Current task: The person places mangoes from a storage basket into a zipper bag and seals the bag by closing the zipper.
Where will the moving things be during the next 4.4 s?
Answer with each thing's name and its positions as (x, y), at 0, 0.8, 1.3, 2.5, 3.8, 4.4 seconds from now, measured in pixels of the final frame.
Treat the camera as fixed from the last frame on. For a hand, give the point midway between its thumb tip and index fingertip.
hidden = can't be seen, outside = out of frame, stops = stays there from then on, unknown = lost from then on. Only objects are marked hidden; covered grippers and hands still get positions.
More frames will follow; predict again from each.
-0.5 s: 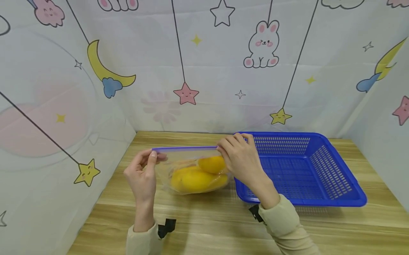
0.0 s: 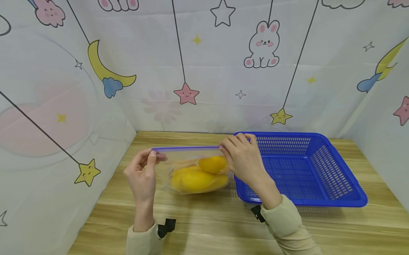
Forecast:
right hand: (217, 146) (222, 147) (226, 146) (239, 148) (212, 155) (208, 160)

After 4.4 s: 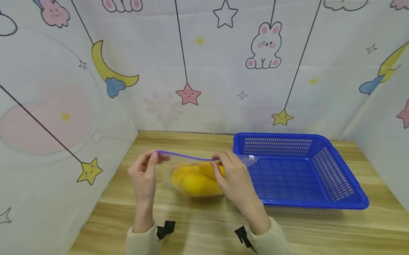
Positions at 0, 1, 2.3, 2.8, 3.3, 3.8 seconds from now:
clear zipper bag of mangoes: (197, 176) (197, 181) (193, 181) (184, 184) (181, 185) (174, 187)
left hand: (158, 151) (174, 164) (173, 182) (168, 189) (165, 194) (157, 204)
right hand: (209, 160) (205, 166) (194, 161) (186, 161) (182, 158) (171, 156)

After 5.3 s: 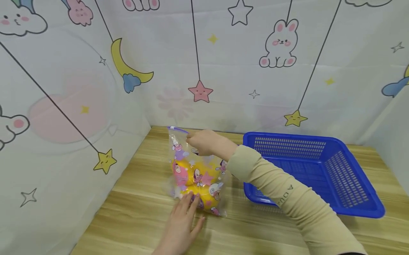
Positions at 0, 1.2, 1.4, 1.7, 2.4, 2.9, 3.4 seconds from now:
clear zipper bag of mangoes: (197, 174) (203, 168) (204, 167) (205, 164) (206, 161) (208, 161) hidden
left hand: (199, 205) (206, 194) (206, 192) (207, 188) (209, 181) (211, 178) unknown
right hand: (190, 146) (198, 151) (207, 151) (220, 152) (256, 167) (272, 174) unknown

